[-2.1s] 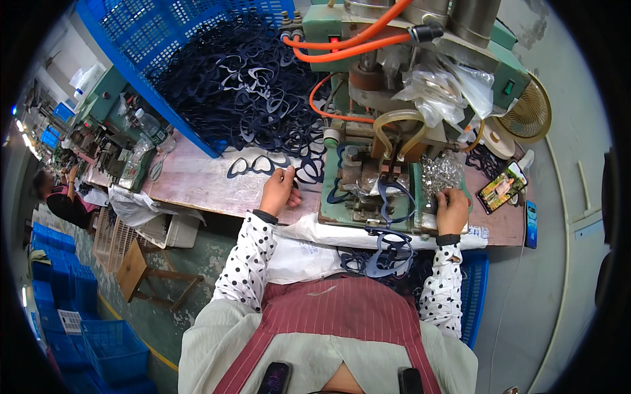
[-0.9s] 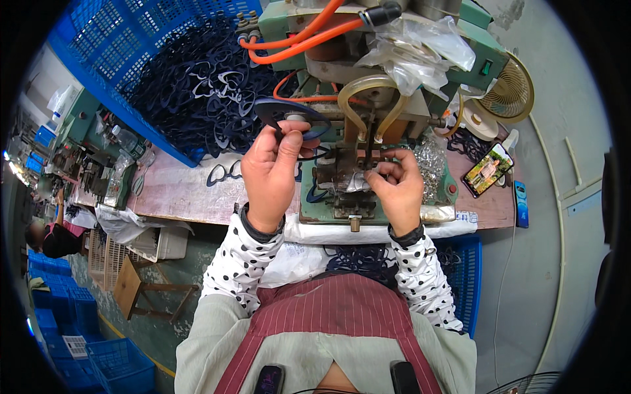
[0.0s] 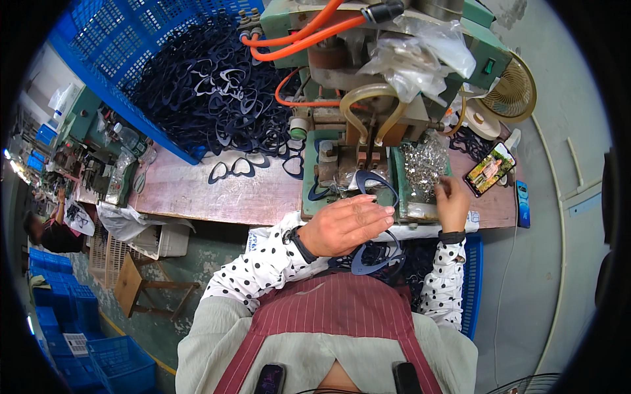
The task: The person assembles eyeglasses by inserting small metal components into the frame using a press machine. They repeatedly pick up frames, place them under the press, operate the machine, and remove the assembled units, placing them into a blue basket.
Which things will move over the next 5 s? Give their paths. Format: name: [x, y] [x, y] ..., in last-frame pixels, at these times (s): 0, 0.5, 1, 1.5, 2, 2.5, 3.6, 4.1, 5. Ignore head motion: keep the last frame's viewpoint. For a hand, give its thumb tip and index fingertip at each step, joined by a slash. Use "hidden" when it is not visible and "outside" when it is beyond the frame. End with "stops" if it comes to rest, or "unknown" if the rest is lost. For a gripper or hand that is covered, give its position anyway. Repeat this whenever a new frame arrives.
navy eyeglass frame: hidden hidden hidden [249, 181] [247, 171] [284, 134] [373, 225] stops
left hand: [368, 228]/[389, 220] [311, 192]/[314, 180] [267, 149]/[268, 145] [279, 195]/[267, 188] [259, 169]/[261, 160] [303, 133]/[306, 116] [374, 234]/[396, 223] [263, 217]/[271, 208] [284, 179]/[278, 182]
right hand: [435, 186]/[441, 179] [431, 175]/[431, 172] [438, 178]/[438, 178] [440, 176]/[440, 173] [403, 171]/[402, 163] [369, 172]/[385, 153] [415, 179]/[416, 170] [426, 179]/[434, 176] [429, 178]/[432, 176]

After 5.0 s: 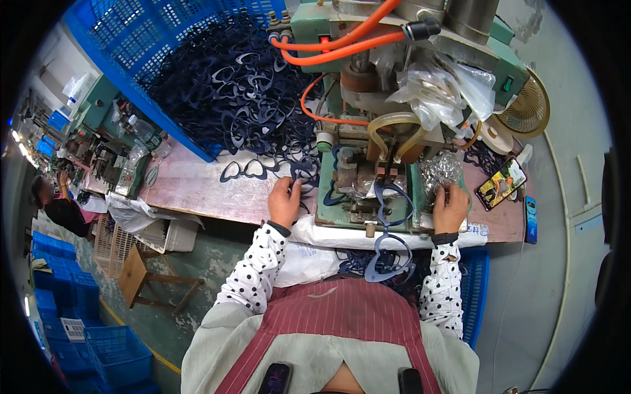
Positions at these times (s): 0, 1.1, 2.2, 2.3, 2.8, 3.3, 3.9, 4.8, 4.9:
navy eyeglass frame: [302, 193] [349, 177] [321, 187] [317, 187] [314, 188] [314, 193] [322, 214] [428, 192] [427, 193]
left hand: [298, 181]/[292, 185] [328, 177]/[329, 171] [311, 191]/[313, 189] [308, 191]/[311, 189] [307, 193]/[310, 190] [309, 199]/[311, 197] [319, 215]/[322, 217] [428, 177]/[429, 179] [427, 177]/[428, 180]
right hand: [441, 189]/[445, 187] [382, 180]/[404, 159] [454, 158]/[458, 154] [450, 163]/[454, 157] [449, 160]/[455, 152] [446, 184]/[454, 174] [466, 166]/[471, 164] [486, 163]/[489, 159] [485, 158]/[490, 151]

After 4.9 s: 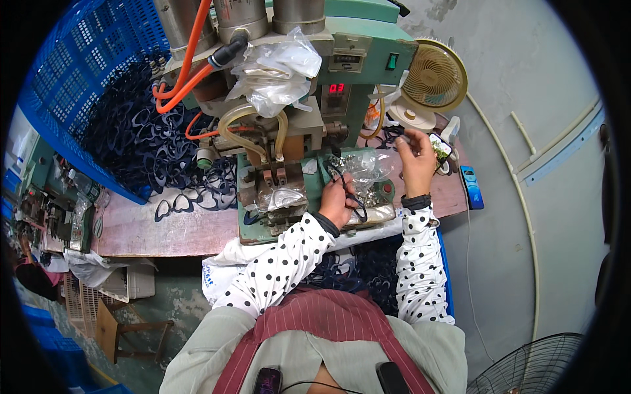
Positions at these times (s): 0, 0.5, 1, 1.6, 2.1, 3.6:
navy eyeglass frame: [346, 191] [347, 190] [348, 189] [348, 190] [350, 231] [255, 246]
small clear plastic bag: [367, 167] [366, 168] [363, 164] [378, 148] [414, 89] hidden
left hand: [346, 175]/[347, 178] [345, 173]/[349, 180] [342, 168]/[350, 175] [342, 169]/[355, 174] [360, 218]/[369, 227] [263, 245]/[264, 235]
right hand: [399, 142]/[405, 134] [382, 156]/[391, 156] [379, 157]/[384, 151] [394, 145]/[398, 141] [425, 102]/[433, 92] [358, 199]/[372, 181]

